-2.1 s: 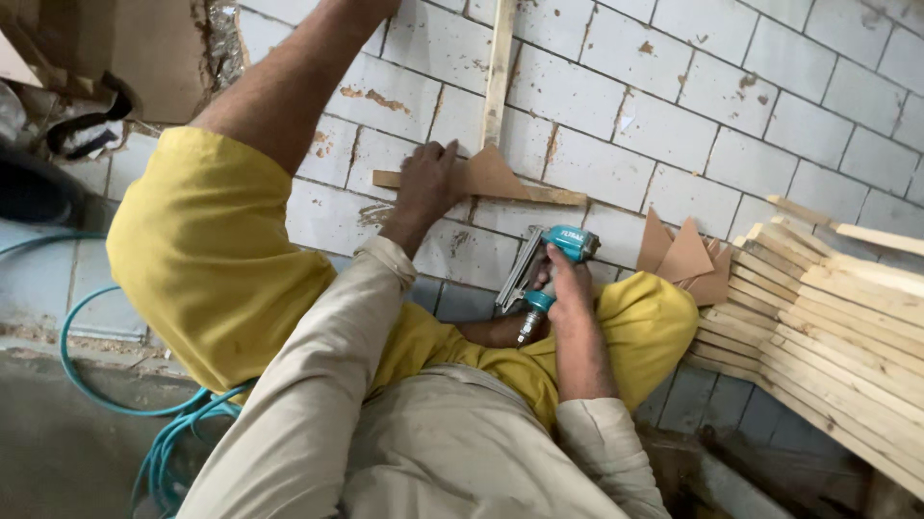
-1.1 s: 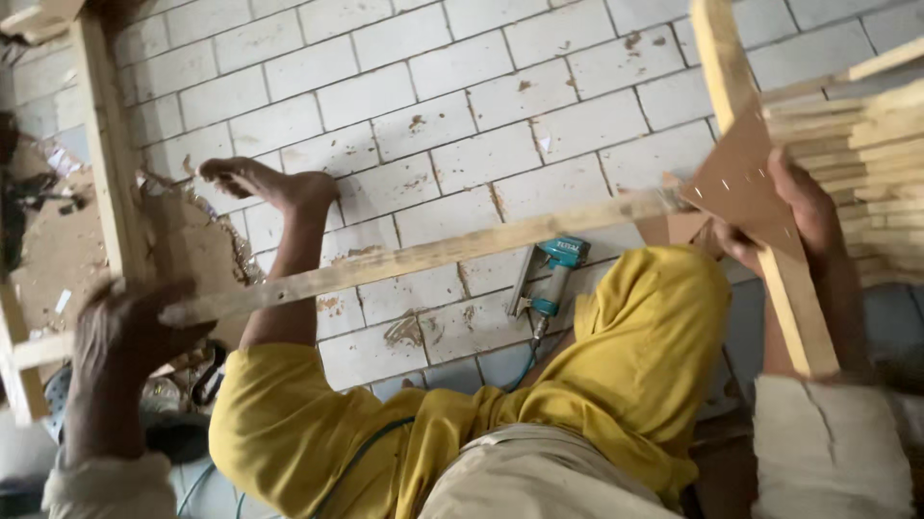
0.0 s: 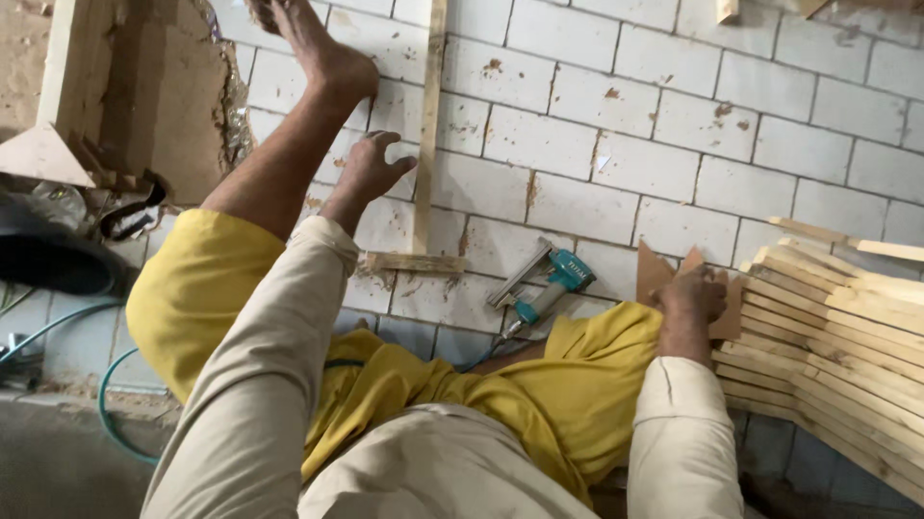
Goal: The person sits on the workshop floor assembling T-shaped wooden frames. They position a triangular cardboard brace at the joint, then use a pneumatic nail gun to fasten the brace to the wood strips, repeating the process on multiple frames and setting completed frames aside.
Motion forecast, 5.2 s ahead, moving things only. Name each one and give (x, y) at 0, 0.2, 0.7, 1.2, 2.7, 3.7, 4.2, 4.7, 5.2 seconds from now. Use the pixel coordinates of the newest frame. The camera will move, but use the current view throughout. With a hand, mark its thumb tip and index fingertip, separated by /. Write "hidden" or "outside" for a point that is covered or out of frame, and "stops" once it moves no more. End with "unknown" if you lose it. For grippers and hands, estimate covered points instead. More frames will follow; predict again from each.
teal pneumatic nail gun: (550, 285) (550, 285) (550, 285) (550, 285) (550, 285) (551, 280) (559, 284) (500, 264) (499, 263)
T-shaped wooden frame: (433, 94) (429, 120) (443, 107) (444, 103) (442, 157) (441, 132) (453, 144) stops
triangular cardboard brace: hidden hidden hidden hidden (442, 236) (447, 236) (461, 230) stops
left hand: (416, 163)/(397, 136) (381, 258)/(360, 222) (397, 251)/(390, 227) (391, 240)/(357, 208) (404, 246)/(412, 237) (403, 252)/(406, 250) (423, 243)/(424, 240) stops
right hand: (651, 292)/(713, 268) (668, 286)/(718, 278) (623, 280)/(673, 261) (638, 267)/(674, 271) (480, 258)/(477, 242) (548, 284)/(592, 291) (553, 270)/(556, 270) (487, 262)/(499, 262) (487, 265)/(501, 263)

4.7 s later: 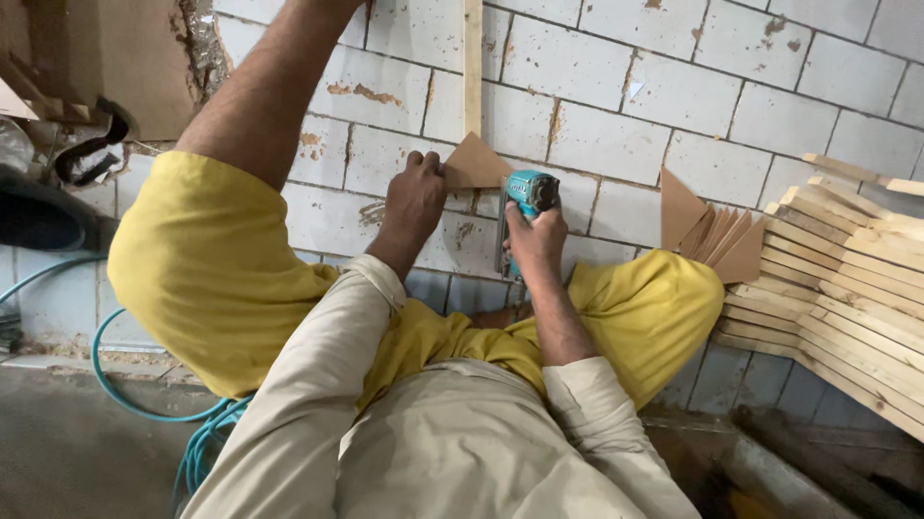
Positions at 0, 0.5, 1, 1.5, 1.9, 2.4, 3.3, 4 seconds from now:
teal pneumatic nail gun: (525, 206) (522, 204) (497, 204) (504, 190) (503, 163) (505, 197) (588, 236) (579, 245)
T-shaped wooden frame: (474, 65) (473, 69) (473, 66) (473, 66) (473, 72) (475, 62) outside outside
triangular cardboard brace: (474, 164) (474, 165) (473, 159) (471, 161) (466, 163) (471, 162) (211, 194) outside
left hand: (435, 185)/(435, 180) (436, 184)/(436, 182) (436, 180)/(439, 179) (443, 171)/(442, 180) (436, 179)/(445, 171) (444, 173)/(445, 183) (197, 172)/(229, 74) outside
right hand: (511, 205)/(523, 203) (508, 207)/(523, 205) (482, 212)/(499, 204) (488, 190)/(501, 187) (488, 161)/(498, 165) (492, 203)/(507, 196) (601, 207)/(645, 237) (698, 258)/(725, 268)

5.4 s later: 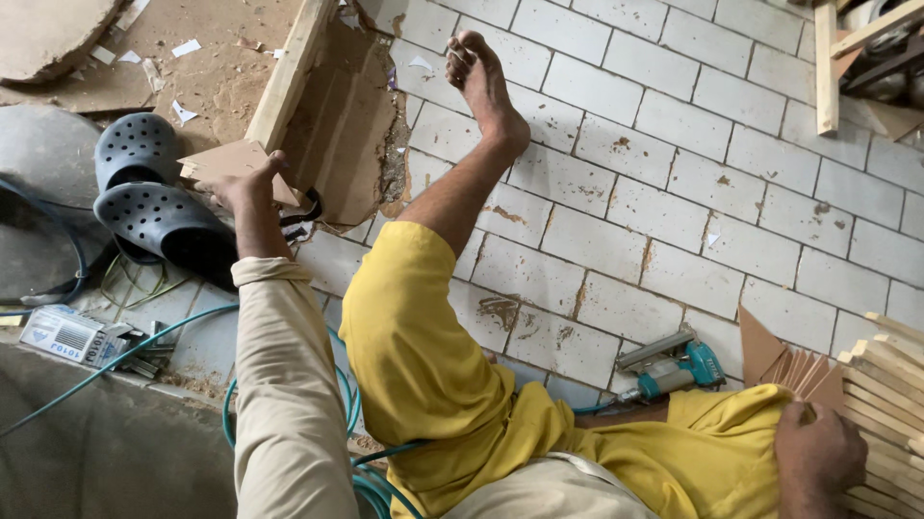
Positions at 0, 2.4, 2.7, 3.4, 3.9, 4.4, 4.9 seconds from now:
T-shaped wooden frame: (292, 69) hidden hidden (318, 112) stops
T-shaped wooden frame: (898, 329) outside outside (760, 215) (624, 137) (613, 180) (612, 174)
triangular cardboard brace: (758, 343) (758, 343) (758, 343) (758, 343) (758, 343) (751, 340) (742, 290)
right hand: (798, 402)/(810, 420) outside outside outside (768, 320)/(801, 307) (751, 358)/(778, 351) (761, 310)/(770, 296)

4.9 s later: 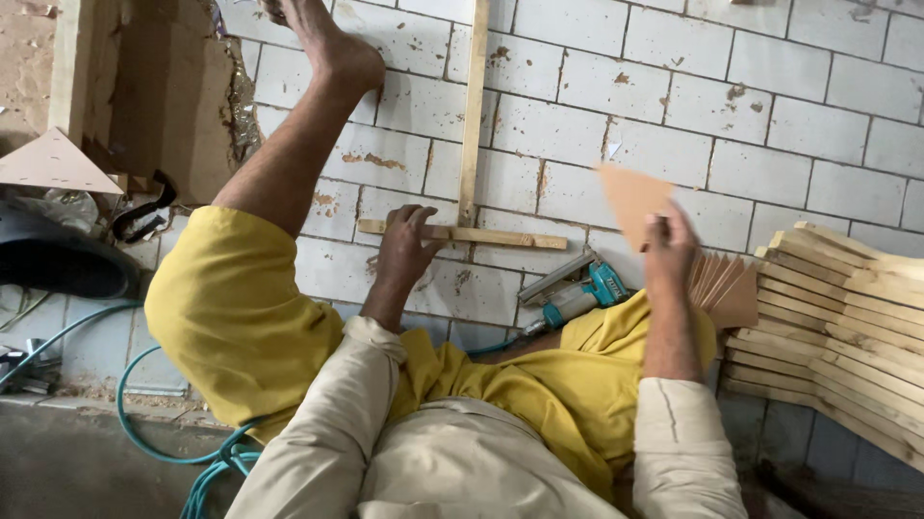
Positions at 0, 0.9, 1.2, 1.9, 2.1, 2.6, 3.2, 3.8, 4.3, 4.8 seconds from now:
teal pneumatic nail gun: (579, 293) (579, 293) (579, 293) (579, 293) (579, 293) (572, 276) (549, 266) (527, 255) (526, 258) (511, 253)
T-shaped wooden frame: (475, 94) (472, 143) (471, 144) (471, 144) (471, 139) (466, 70) (481, 114) (477, 100) (482, 95) (485, 91)
triangular cardboard brace: (635, 200) (465, 224) (466, 223) (466, 225) (469, 227) (469, 219) (481, 215) (477, 210) (485, 210) (489, 209)
left hand: (441, 246)/(432, 211) (431, 239)/(433, 231) (434, 239)/(435, 230) (433, 239)/(434, 239) (434, 238)/(435, 241) (430, 232)/(433, 230) (440, 232)/(448, 227) (434, 233)/(446, 228) (447, 232)/(456, 229) (452, 233)/(459, 226)
right hand: (649, 220)/(662, 203) (494, 245)/(496, 238) (498, 248)/(498, 243) (496, 244)/(497, 247) (533, 287)/(592, 280) (569, 279)/(610, 278) (538, 257)/(545, 255) (513, 251)/(509, 258) (513, 252)/(513, 255) (494, 247)/(498, 258)

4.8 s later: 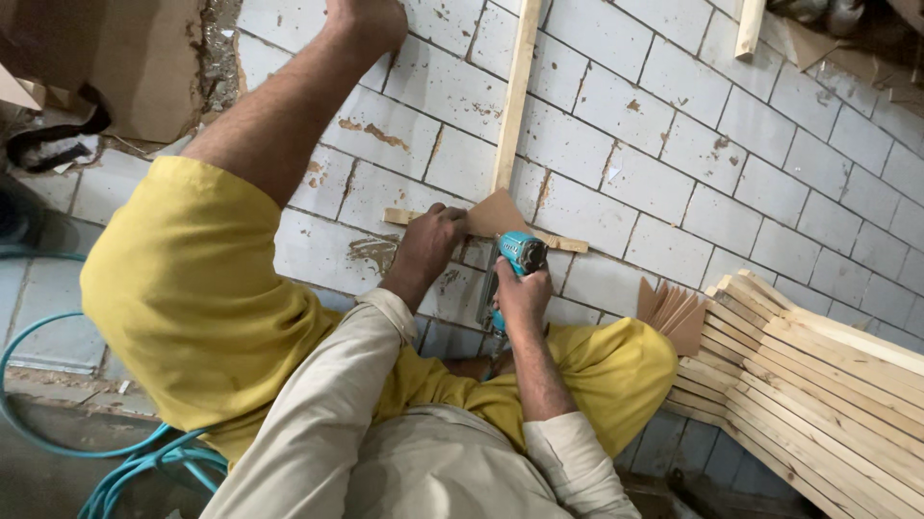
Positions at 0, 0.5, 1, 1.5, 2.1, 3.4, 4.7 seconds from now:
teal pneumatic nail gun: (514, 267) (486, 257) (547, 268) (523, 230) (519, 240) (548, 294) (548, 294)
T-shaped wooden frame: (517, 92) (514, 83) (513, 120) (506, 144) (505, 152) (529, 142) (475, 9)
triangular cardboard brace: (497, 216) (494, 213) (496, 222) (486, 221) (485, 220) (516, 235) hidden
left hand: (455, 235)/(464, 229) (447, 230)/(444, 207) (451, 236)/(456, 228) (453, 240)/(458, 231) (453, 237)/(457, 230) (479, 242)/(477, 224) (337, 144)/(298, 115)
right hand: (499, 259)/(499, 270) (470, 252)/(476, 264) (539, 256)/(537, 260) (509, 226)/(511, 231) (508, 234)/(507, 247) (527, 298)/(537, 292) (645, 309)/(673, 325)

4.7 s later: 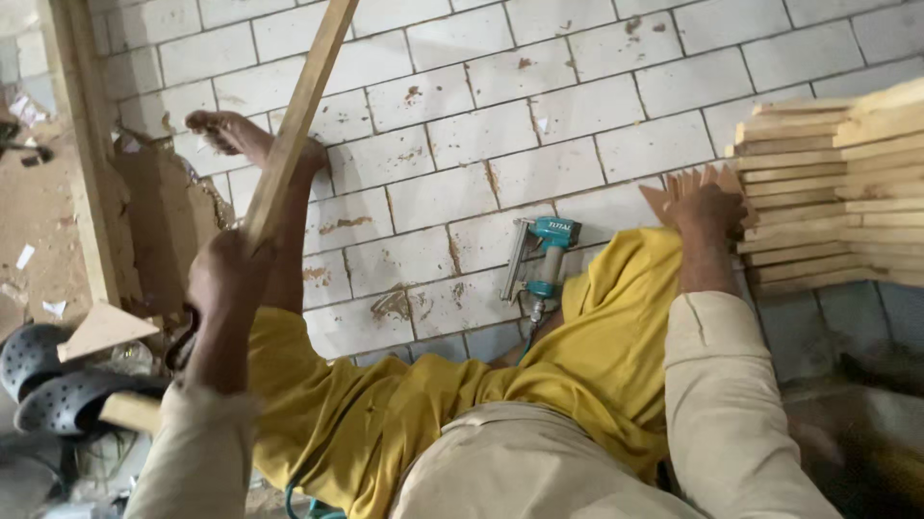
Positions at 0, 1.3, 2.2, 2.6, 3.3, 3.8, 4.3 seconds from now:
teal pneumatic nail gun: (543, 257) (543, 257) (543, 257) (543, 257) (549, 247) (516, 246) (496, 246)
T-shaped wooden frame: (303, 108) (401, 182) (404, 189) (407, 196) (407, 189) (406, 142) (396, 136)
triangular cardboard brace: hidden (635, 148) (421, 253) (424, 252) (429, 251) (449, 229) (443, 228)
triangular cardboard brace: hidden (626, 172) (465, 168) stops
left hand: (277, 246)/(249, 244) (398, 286)/(391, 272) (402, 281)/(394, 266) (394, 271)/(397, 269) (398, 276)/(402, 273) (420, 261)/(421, 259) (420, 257)/(421, 254)
right hand: (661, 207)/(706, 202) (631, 190)/(649, 181) (448, 265)/(438, 249) (458, 263)/(449, 252) (548, 249)/(597, 225) (503, 242)/(510, 240) (480, 246)/(493, 248)

